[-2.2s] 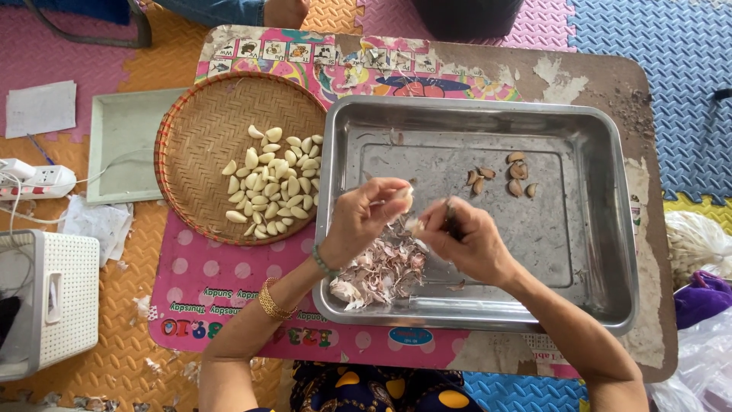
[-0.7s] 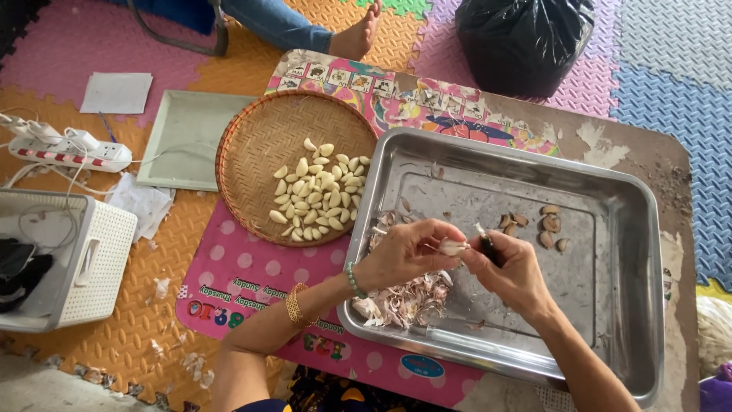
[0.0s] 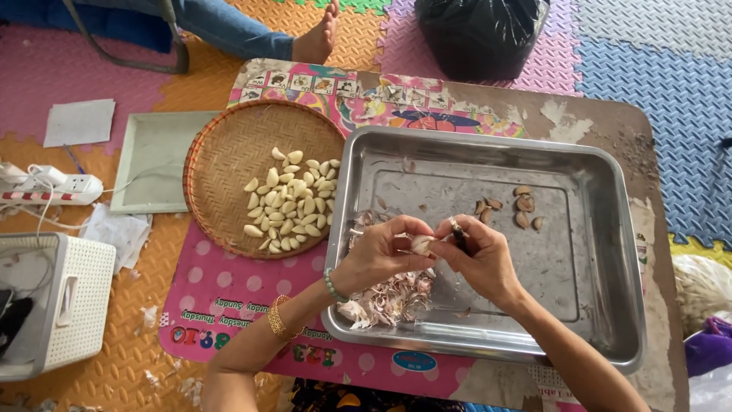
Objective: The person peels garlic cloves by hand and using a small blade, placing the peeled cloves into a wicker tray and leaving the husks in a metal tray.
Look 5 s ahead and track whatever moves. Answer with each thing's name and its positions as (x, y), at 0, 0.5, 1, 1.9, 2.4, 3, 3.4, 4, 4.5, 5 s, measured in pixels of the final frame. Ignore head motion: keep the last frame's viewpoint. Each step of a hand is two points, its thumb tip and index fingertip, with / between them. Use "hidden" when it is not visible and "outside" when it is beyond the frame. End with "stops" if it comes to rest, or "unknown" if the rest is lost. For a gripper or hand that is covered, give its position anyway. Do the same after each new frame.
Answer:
small black-handled knife: (460, 237) (469, 240) (459, 240) (443, 241) (452, 280) (456, 294) (445, 281) (432, 283) (435, 284) (434, 272)
garlic clove: (422, 244) (421, 247) (422, 253) (410, 248) (418, 267) (422, 297) (413, 275) (414, 273) (420, 275) (421, 266)
left hand: (431, 267)/(431, 233) (432, 267)/(428, 242) (433, 276)/(434, 258) (418, 258)/(419, 240) (421, 280)/(425, 261) (416, 305)/(429, 293) (412, 277)/(423, 267) (415, 278)/(423, 260) (418, 282)/(428, 264) (424, 266)/(429, 252)
right hand: (433, 246)/(438, 233) (443, 239)/(445, 237) (438, 239)/(439, 230) (421, 251)/(434, 262) (433, 275)/(458, 295) (432, 310)/(455, 328) (419, 289)/(416, 287) (420, 283)/(417, 276) (430, 285)/(441, 290) (420, 278)/(435, 280)

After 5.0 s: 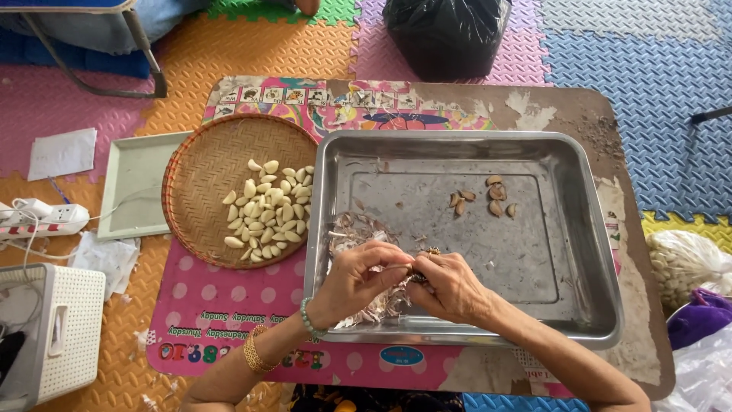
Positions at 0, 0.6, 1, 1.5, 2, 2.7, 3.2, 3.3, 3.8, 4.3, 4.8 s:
small black-handled knife: (419, 277) (423, 287) (422, 280) (423, 244) (407, 231) (405, 230) (407, 230) (409, 229) (426, 229) (465, 231) (514, 205)
garlic clove: (405, 272) (404, 275) (382, 235) (375, 228) (383, 228) (386, 226) (389, 222) (391, 217) (393, 222) (429, 207) (471, 193)
left hand: (406, 273)/(411, 259) (400, 275)/(406, 260) (374, 235)/(383, 220) (382, 237)/(378, 218) (397, 238)/(391, 213) (393, 235)/(395, 207) (393, 232)/(395, 209) (392, 228)/(392, 206) (395, 231)/(392, 211) (429, 221)/(427, 199) (469, 203)/(470, 183)
right hand: (406, 284)/(421, 285) (412, 290)/(415, 293) (407, 292)/(406, 271) (398, 242)/(396, 224) (391, 236)/(393, 219) (397, 238)/(397, 215) (395, 233)/(395, 212) (396, 231)/(393, 213) (400, 227)/(398, 221) (435, 217)/(433, 210) (489, 201)/(490, 184)

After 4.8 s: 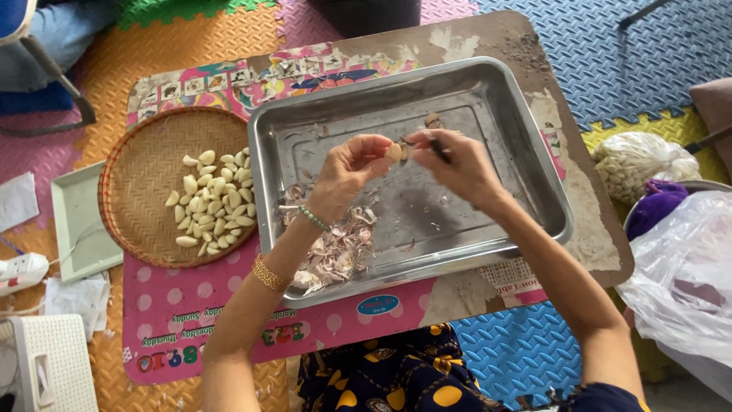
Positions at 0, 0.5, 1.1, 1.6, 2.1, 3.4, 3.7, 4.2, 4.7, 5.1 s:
small black-handled knife: (440, 152) (410, 154) (405, 153) (403, 156) (396, 147) (351, 163) (362, 171) (371, 162) stops
garlic clove: (396, 151) (373, 140) (370, 136) (365, 143) (375, 131) (333, 164) (333, 162) (340, 151) stops
left hand: (393, 160)/(390, 141) (374, 151)/(368, 136) (368, 136)/(366, 123) (364, 143)/(360, 126) (374, 145)/(370, 129) (319, 170)/(324, 155) (322, 170)/(321, 159) (350, 192)/(345, 192) (338, 234)/(331, 240) (321, 193)/(322, 178)
right hand: (417, 155)/(413, 138) (381, 137)/(381, 133) (374, 138)/(375, 129) (372, 153)/(371, 133) (376, 142)/(377, 129) (329, 175)/(330, 156) (331, 173)/(337, 166) (341, 145)/(347, 146) (334, 151)/(339, 148) (338, 151)/(346, 148)

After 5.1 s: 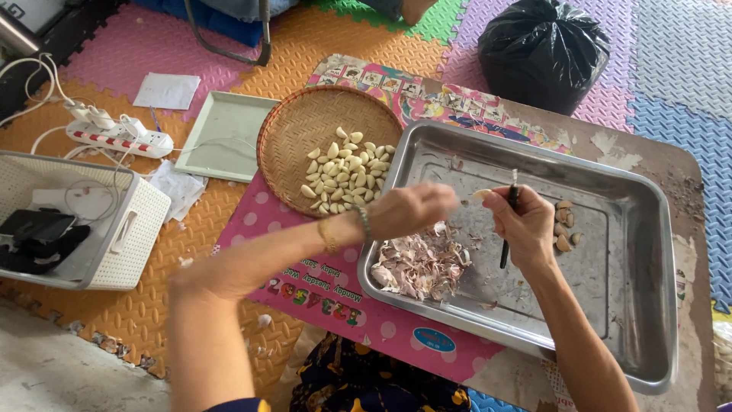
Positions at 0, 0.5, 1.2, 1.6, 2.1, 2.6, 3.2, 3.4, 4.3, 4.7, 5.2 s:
small black-handled knife: (510, 215) (503, 210) (502, 209) (497, 227) (488, 192) (487, 187) (470, 192) (471, 191) (478, 192) (476, 190) (472, 188)
garlic clove: (483, 195) (482, 176) (481, 184) (471, 174) (466, 170) (461, 174) (457, 172) (456, 166) (458, 178) stops
left hand: (444, 218)/(454, 207) (480, 186)/(484, 172) (478, 178)/(480, 169) (465, 169)/(470, 167) (462, 165)/(465, 163) (456, 170)/(459, 165) (454, 171)/(447, 164) (455, 166)/(450, 160) (458, 179)/(456, 172) (454, 177)/(452, 170) (455, 179)/(466, 172)
right hand: (487, 193)/(493, 195) (494, 176)/(493, 181) (489, 181)/(484, 180) (501, 179)/(479, 176) (481, 197)/(481, 180) (481, 191)/(487, 173) (463, 193)/(464, 179) (463, 197)/(466, 182) (469, 197)/(475, 178) (477, 196)/(469, 186) (476, 198)/(473, 178)

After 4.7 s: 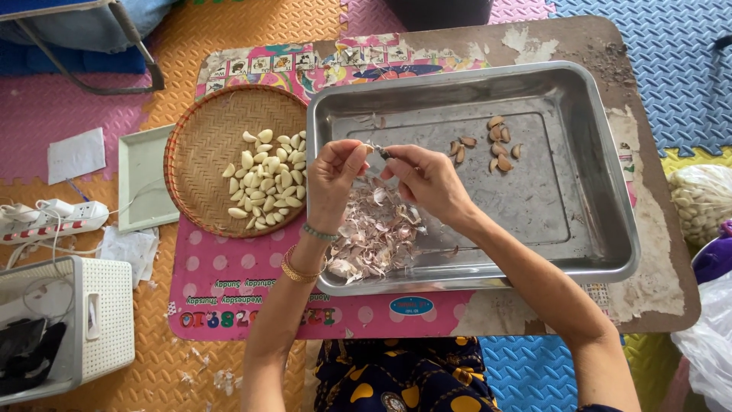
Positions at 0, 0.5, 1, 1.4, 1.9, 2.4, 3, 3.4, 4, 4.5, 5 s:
small black-handled knife: (391, 157) (386, 157) (387, 152) (383, 169) (379, 175) (381, 174) (379, 172) (379, 171) (385, 166) (386, 159) (373, 174)
garlic clove: (367, 149) (369, 149) (368, 153) (366, 161) (365, 167) (365, 164) (363, 160) (365, 164) (375, 182) (361, 166) (361, 162)
left hand: (364, 152)/(361, 144) (365, 155)/(376, 140) (360, 155)/(368, 143) (361, 159)/(364, 153) (361, 165)/(365, 161) (360, 164)/(363, 158) (357, 163)/(359, 158) (359, 163)/(362, 159) (367, 178)/(374, 171) (354, 169)/(356, 159) (352, 166)/(354, 158)
right hand: (394, 163)/(383, 155) (393, 166)/(383, 145) (395, 159)/(381, 145) (391, 176)/(374, 157) (390, 180)/(370, 164) (389, 180)/(372, 164) (388, 180)/(370, 161) (390, 179)/(373, 163) (389, 171)/(376, 157) (397, 168)/(382, 153) (382, 184)/(364, 164)

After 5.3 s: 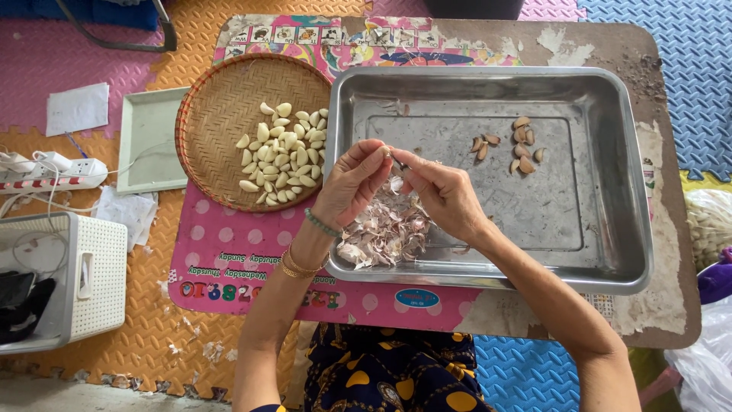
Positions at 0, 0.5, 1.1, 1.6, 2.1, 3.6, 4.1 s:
left hand: (378, 154)/(381, 146) (379, 156)/(381, 148) (379, 160)/(385, 150) (385, 163)/(387, 148) (394, 168)/(397, 145) (376, 154)/(382, 140) (378, 158)/(387, 143)

